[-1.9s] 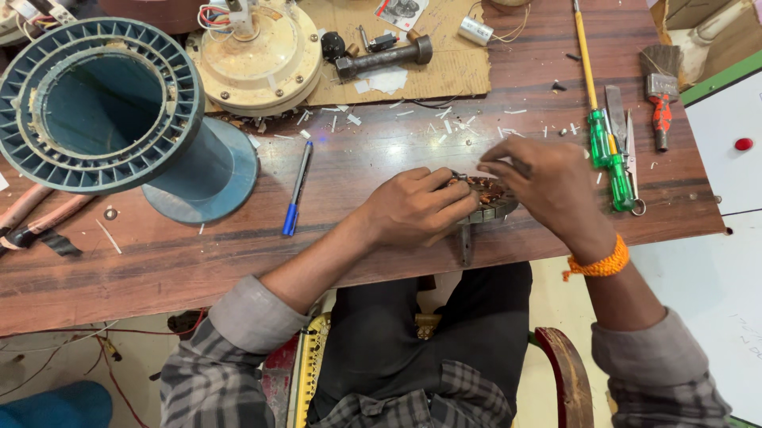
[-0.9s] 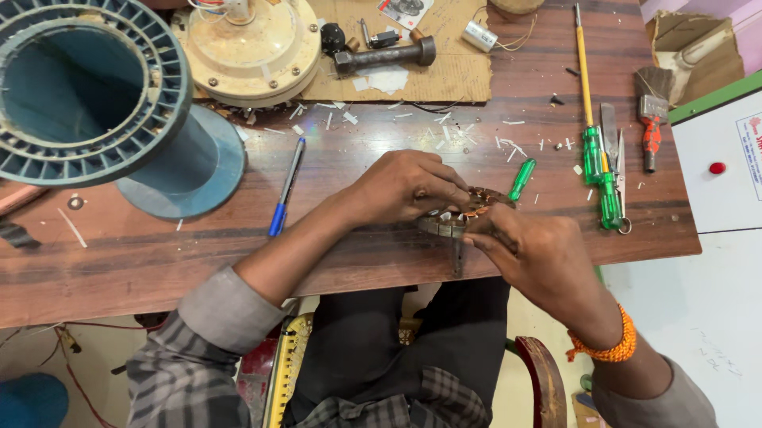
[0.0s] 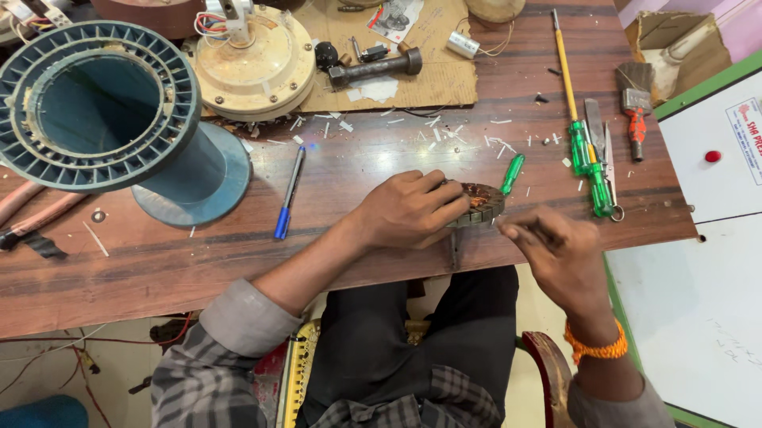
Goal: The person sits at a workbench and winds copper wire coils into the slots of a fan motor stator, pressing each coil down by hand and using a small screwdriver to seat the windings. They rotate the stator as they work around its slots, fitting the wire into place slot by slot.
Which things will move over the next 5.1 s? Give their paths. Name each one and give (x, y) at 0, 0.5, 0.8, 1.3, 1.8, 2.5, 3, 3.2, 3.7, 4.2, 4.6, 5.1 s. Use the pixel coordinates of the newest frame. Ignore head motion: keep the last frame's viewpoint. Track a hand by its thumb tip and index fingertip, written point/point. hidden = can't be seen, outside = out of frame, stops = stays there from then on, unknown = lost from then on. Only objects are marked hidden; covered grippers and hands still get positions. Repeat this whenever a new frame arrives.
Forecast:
left hand: (449, 223)/(459, 201) (448, 227)/(446, 207) (451, 177)/(439, 165) (453, 214)/(467, 202) (451, 212)/(463, 198) (454, 218)/(461, 206) (446, 184)/(445, 167) (467, 198)/(465, 173) (459, 212)/(473, 198) (446, 221)/(466, 198) (440, 211)/(458, 198) (447, 178)/(435, 159)
right hand: (509, 229)/(512, 226) (463, 160)/(468, 157) (454, 161)/(465, 153) (479, 230)/(494, 220) (467, 259)/(464, 251) (505, 205)/(513, 201) (452, 172)/(464, 165) (451, 172)/(465, 167) (472, 259)/(486, 253) (507, 254)/(511, 248) (495, 198)/(506, 196) (445, 172)/(467, 168)

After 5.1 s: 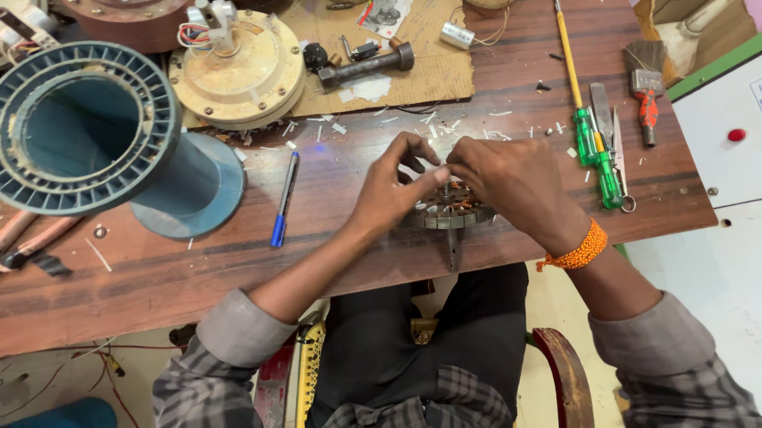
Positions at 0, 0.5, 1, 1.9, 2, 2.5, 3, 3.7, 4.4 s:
round fan motor stator with copper windings: (451, 206) (464, 213) (464, 207) (461, 205) (460, 204) (460, 205) (466, 207) (466, 198) (466, 200)
left hand: (446, 175)/(433, 157) (450, 210)/(466, 195) (463, 238)/(462, 197) (452, 225)/(458, 208) (450, 221)/(458, 207) (449, 182)/(443, 163) (457, 205)/(475, 194) (454, 212)/(458, 195) (460, 218)/(457, 198)
right hand: (443, 170)/(465, 165) (470, 241)/(489, 237) (496, 252)/(504, 253) (492, 214)/(503, 203) (489, 203)/(500, 193) (453, 170)/(475, 165) (475, 231)/(491, 219) (527, 232)/(530, 228) (498, 163)/(502, 163)

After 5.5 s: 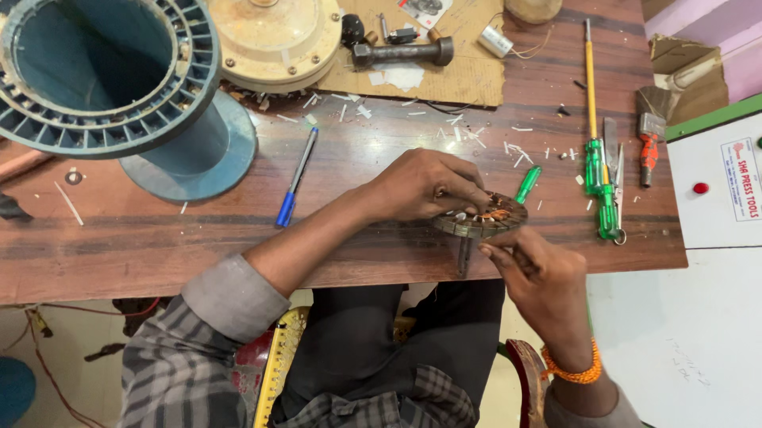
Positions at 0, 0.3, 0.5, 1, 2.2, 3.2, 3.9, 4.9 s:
round fan motor stator with copper windings: (476, 214) (473, 212) (471, 211) (475, 212) (467, 217) (466, 206) stops
left hand: (470, 214)/(488, 204) (458, 210)/(479, 200) (455, 210)/(478, 200) (463, 235)/(481, 207) (471, 206)/(480, 193) (451, 226)/(464, 197) (441, 229)/(447, 196) (441, 234)/(452, 202)
right hand: (485, 247)/(496, 242) (475, 249)/(481, 246) (470, 257)/(472, 254) (495, 266)/(495, 258) (473, 190)/(488, 182) (438, 265)/(442, 263) (507, 226)/(498, 218) (501, 209)/(501, 196)

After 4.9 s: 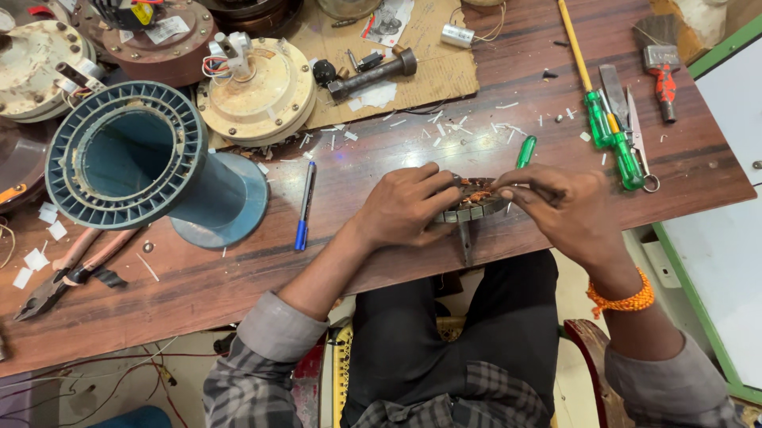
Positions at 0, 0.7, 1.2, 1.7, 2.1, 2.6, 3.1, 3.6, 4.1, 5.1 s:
left hand: (454, 229)/(453, 196) (465, 221)/(460, 195) (462, 226)/(453, 200) (471, 195)/(478, 189) (452, 198)/(474, 186) (462, 223)/(471, 192) (464, 222)/(462, 198) (466, 224)/(462, 198) (481, 199)/(490, 184) (467, 224)/(473, 197)
right hand: (505, 190)/(503, 178) (505, 203)/(504, 192) (458, 154)/(464, 146) (464, 158)/(481, 153) (473, 235)/(486, 234) (525, 233)/(523, 227) (491, 192)/(496, 187) (484, 155)/(491, 149) (467, 166)/(487, 159) (531, 242)/(529, 235)

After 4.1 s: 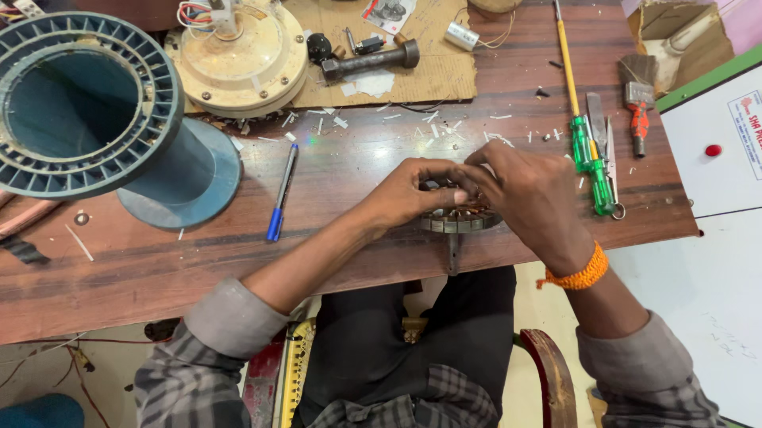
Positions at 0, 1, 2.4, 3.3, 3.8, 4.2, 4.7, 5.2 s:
left hand: (465, 205)/(475, 192) (448, 229)/(459, 203) (448, 211)/(461, 198) (433, 204)/(451, 198) (449, 236)/(461, 200) (442, 224)/(448, 198) (444, 223)/(444, 203) (442, 169)/(444, 149)
right hand: (459, 171)/(480, 166) (502, 252)/(501, 245) (463, 223)/(481, 214) (448, 246)/(450, 239) (483, 253)/(485, 244) (482, 217)/(490, 211) (479, 200)/(483, 194) (453, 175)/(478, 175)

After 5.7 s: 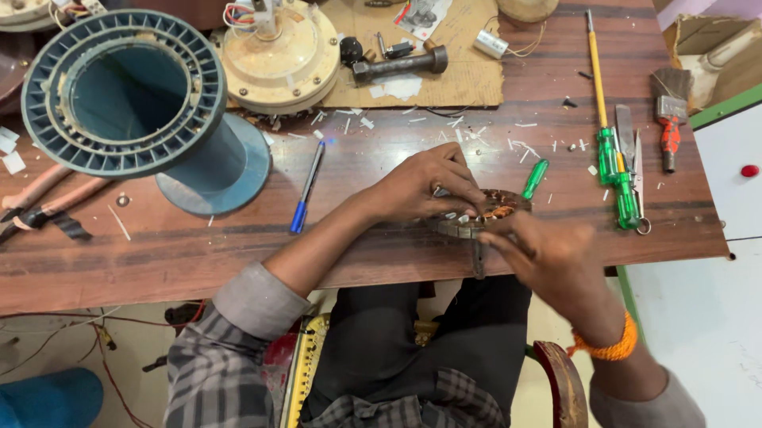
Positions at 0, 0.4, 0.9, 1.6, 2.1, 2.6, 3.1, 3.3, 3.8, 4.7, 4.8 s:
left hand: (466, 218)/(481, 206) (484, 230)/(479, 208) (460, 236)/(484, 210) (462, 235)/(469, 210) (468, 237)/(469, 211) (488, 208)/(499, 194) (480, 224)/(490, 203) (474, 244)/(485, 205) (471, 228)/(469, 206) (476, 178)/(475, 157) (488, 202)/(493, 176)
right hand: (483, 238)/(505, 232) (481, 253)/(489, 250) (520, 260)/(521, 252) (508, 233)/(513, 230) (493, 187)/(497, 180) (483, 185)/(498, 179) (470, 254)/(483, 250) (494, 261)/(499, 258) (514, 221)/(521, 220) (484, 178)/(501, 175) (483, 177)/(504, 173)

